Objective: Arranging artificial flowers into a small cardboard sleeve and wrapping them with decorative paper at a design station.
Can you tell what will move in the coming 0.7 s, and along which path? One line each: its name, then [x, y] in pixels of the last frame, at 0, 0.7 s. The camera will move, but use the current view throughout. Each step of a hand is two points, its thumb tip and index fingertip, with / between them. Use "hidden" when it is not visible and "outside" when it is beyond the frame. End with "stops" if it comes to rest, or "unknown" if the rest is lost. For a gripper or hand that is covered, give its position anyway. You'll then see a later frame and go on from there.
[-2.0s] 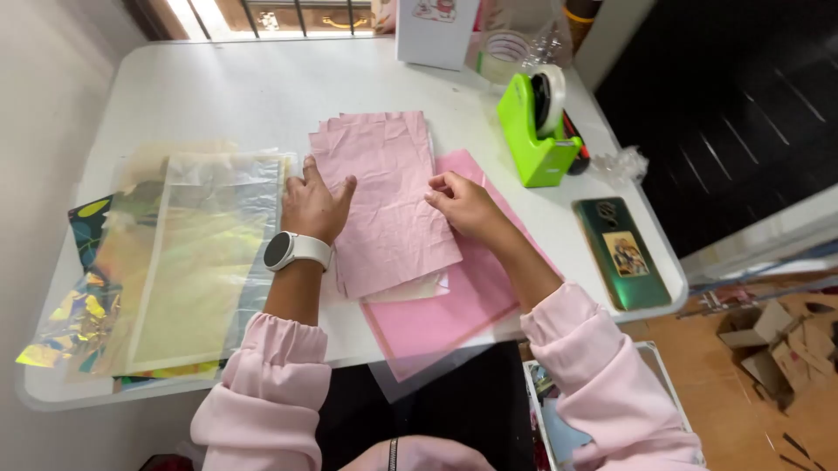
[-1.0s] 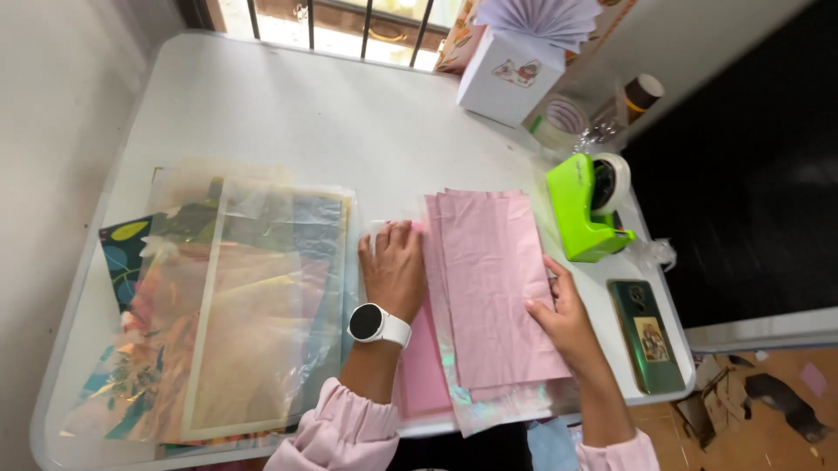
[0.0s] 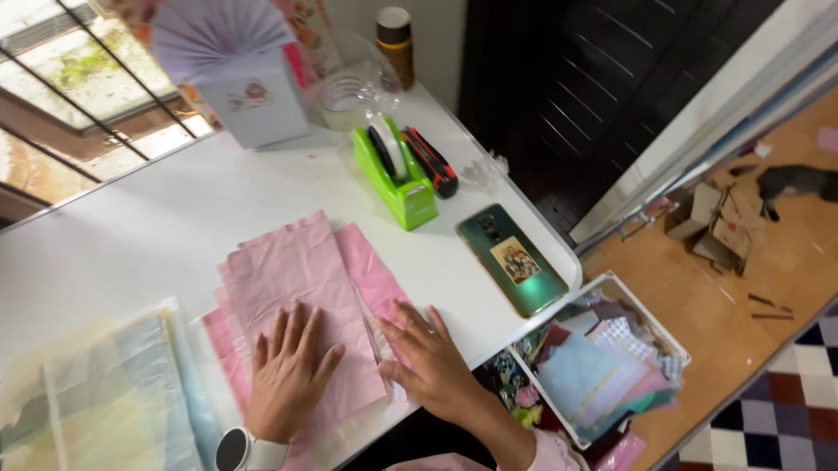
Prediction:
light pink wrapping sheet: [301, 314] [318, 301]
stack of light pink and iridescent sheets: [299, 330] [321, 310]
left hand: [337, 348]/[315, 306] [457, 377]/[479, 346]
right hand: [380, 360]/[379, 314] [643, 336]/[647, 333]

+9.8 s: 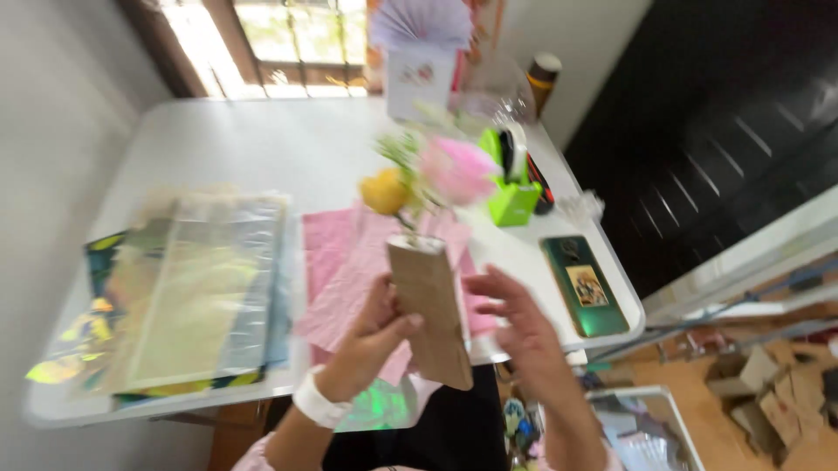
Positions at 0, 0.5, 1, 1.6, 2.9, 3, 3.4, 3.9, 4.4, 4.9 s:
artificial flowers in cardboard sleeve: [422, 255] [392, 252] [298, 304] [380, 336] [466, 270] [453, 268] [329, 284] [231, 287] [233, 287] [236, 274]
light pink wrapping sheet: [367, 281] [367, 281] [367, 281] [367, 281] [367, 281] [367, 281] [367, 281] [363, 230] [365, 221] [341, 318]
left hand: [417, 318]/[412, 282] [330, 311]/[320, 259] [287, 343]/[274, 313] [337, 362]/[335, 321] [339, 259]/[309, 239] [341, 259]/[311, 248] [301, 323]/[311, 287] [215, 305]/[229, 283] [215, 299]/[233, 273] [255, 307]/[244, 267]
right hand: [506, 329]/[493, 275] [415, 290]/[438, 239] [402, 282]/[393, 254] [400, 344]/[407, 304] [469, 311]/[469, 280] [455, 310]/[454, 283] [361, 316]/[362, 284] [371, 291]/[368, 262] [403, 243]/[401, 251] [381, 380]/[403, 373]

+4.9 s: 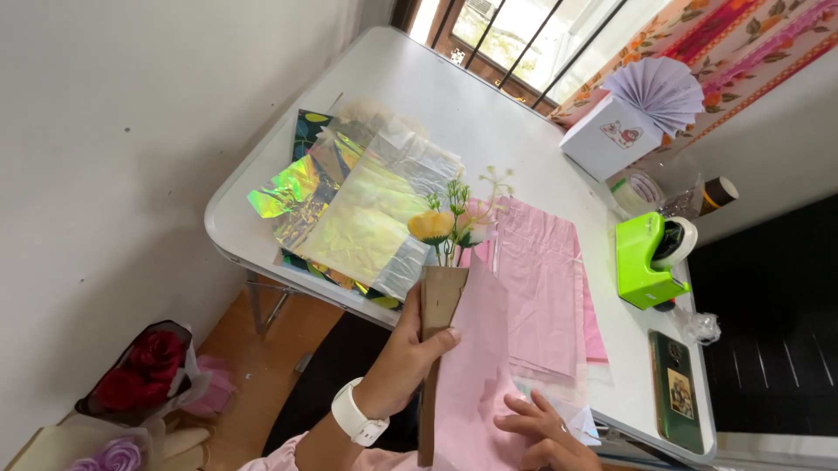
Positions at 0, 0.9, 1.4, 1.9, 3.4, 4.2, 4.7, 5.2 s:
artificial flowers in cardboard sleeve: [445, 281] [514, 239] [543, 271] [597, 283] [596, 300] [575, 287] [540, 285] [470, 203]
light pink wrapping sheet: [474, 366] [527, 363] [546, 382] [560, 367] [543, 379] [531, 362] [524, 363] [493, 305]
left hand: [456, 328]/[444, 274] [499, 316]/[492, 264] [518, 329]/[519, 293] [536, 325]/[544, 292] [510, 322]/[502, 324] [503, 314]/[485, 299] [500, 328]/[499, 306] [455, 274]/[444, 248]
right hand: outside [557, 368]/[568, 332] [560, 357]/[571, 309] [551, 347]/[578, 307] [543, 357]/[554, 318] [535, 344]/[545, 310] [528, 347]/[550, 304] [510, 371]/[496, 359]

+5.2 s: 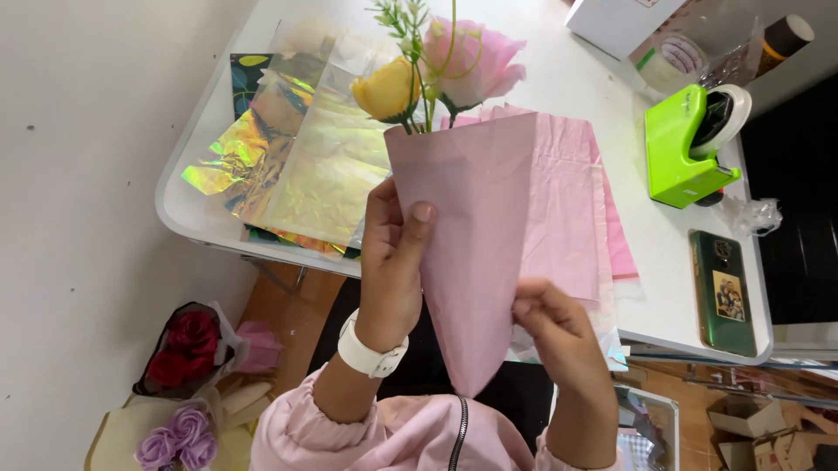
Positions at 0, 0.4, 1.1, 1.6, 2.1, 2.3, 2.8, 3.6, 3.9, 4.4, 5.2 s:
artificial flowers in cardboard sleeve: [429, 118] [462, 139] [490, 169] [518, 204] [561, 147] [509, 129] [523, 171] [464, 248] [434, 211] [431, 192] [463, 175]
light pink wrapping sheet: [469, 242] [492, 288] [504, 289] [504, 310] [523, 283] [508, 271] [504, 299] [479, 310] [469, 314] [449, 311] [468, 288]
left hand: [424, 211]/[414, 180] [451, 223]/[436, 187] [465, 250]/[456, 216] [493, 278]/[491, 240] [529, 234]/[534, 202] [512, 213]/[505, 180] [513, 250]/[509, 215] [488, 321]/[494, 270] [459, 272]/[464, 232] [448, 243]/[462, 205] [443, 260]/[454, 206]
right hand: [520, 302]/[503, 291] [498, 330]/[498, 297] [625, 317]/[627, 279] [538, 272]/[563, 230] [572, 224]/[597, 172] [524, 240]/[567, 166] [549, 286]/[542, 243] [497, 316]/[528, 297] [518, 309]/[550, 274] [486, 308]/[468, 281] [481, 304]/[504, 256]

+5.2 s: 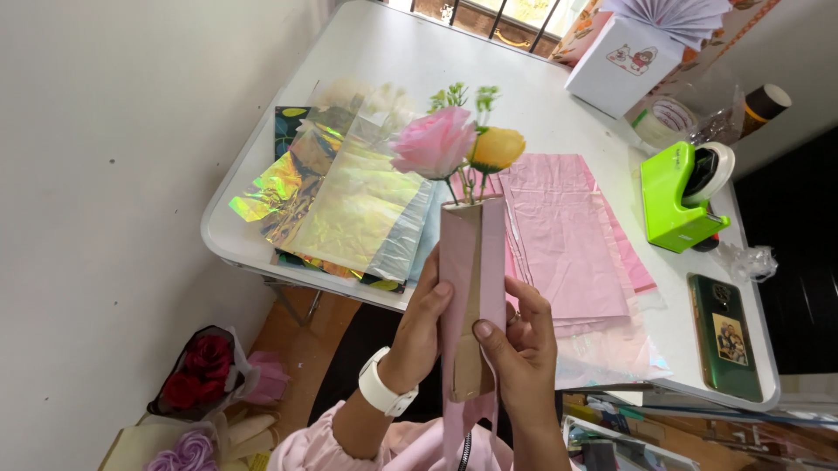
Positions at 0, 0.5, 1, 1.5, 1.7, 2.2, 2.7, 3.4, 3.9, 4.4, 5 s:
artificial flowers in cardboard sleeve: [469, 207] [466, 186] [463, 184] [446, 178] [430, 178] [433, 188] [462, 182] [453, 181] [466, 187] [500, 229] [507, 230]
light pink wrapping sheet: [471, 307] [469, 304] [472, 303] [463, 293] [453, 284] [458, 296] [478, 299] [473, 302] [478, 298] [495, 322] [496, 318]
left hand: [449, 278]/[461, 234] [454, 259]/[448, 225] [458, 256]/[448, 227] [460, 282]/[439, 236] [454, 275]/[431, 238] [449, 272]/[445, 254] [483, 259]/[483, 235] [476, 252]/[477, 226] [486, 266]/[483, 242] [507, 296]/[505, 282] [503, 289]/[502, 291]
right hand: [483, 324]/[505, 281] [484, 334]/[481, 302] [464, 343]/[478, 314] [476, 338]/[480, 289] [463, 348]/[469, 294] [463, 356]/[464, 304] [489, 372]/[498, 317] [494, 370]/[500, 334] [496, 368]/[503, 339] [510, 353]/[527, 305] [501, 350]/[507, 320]

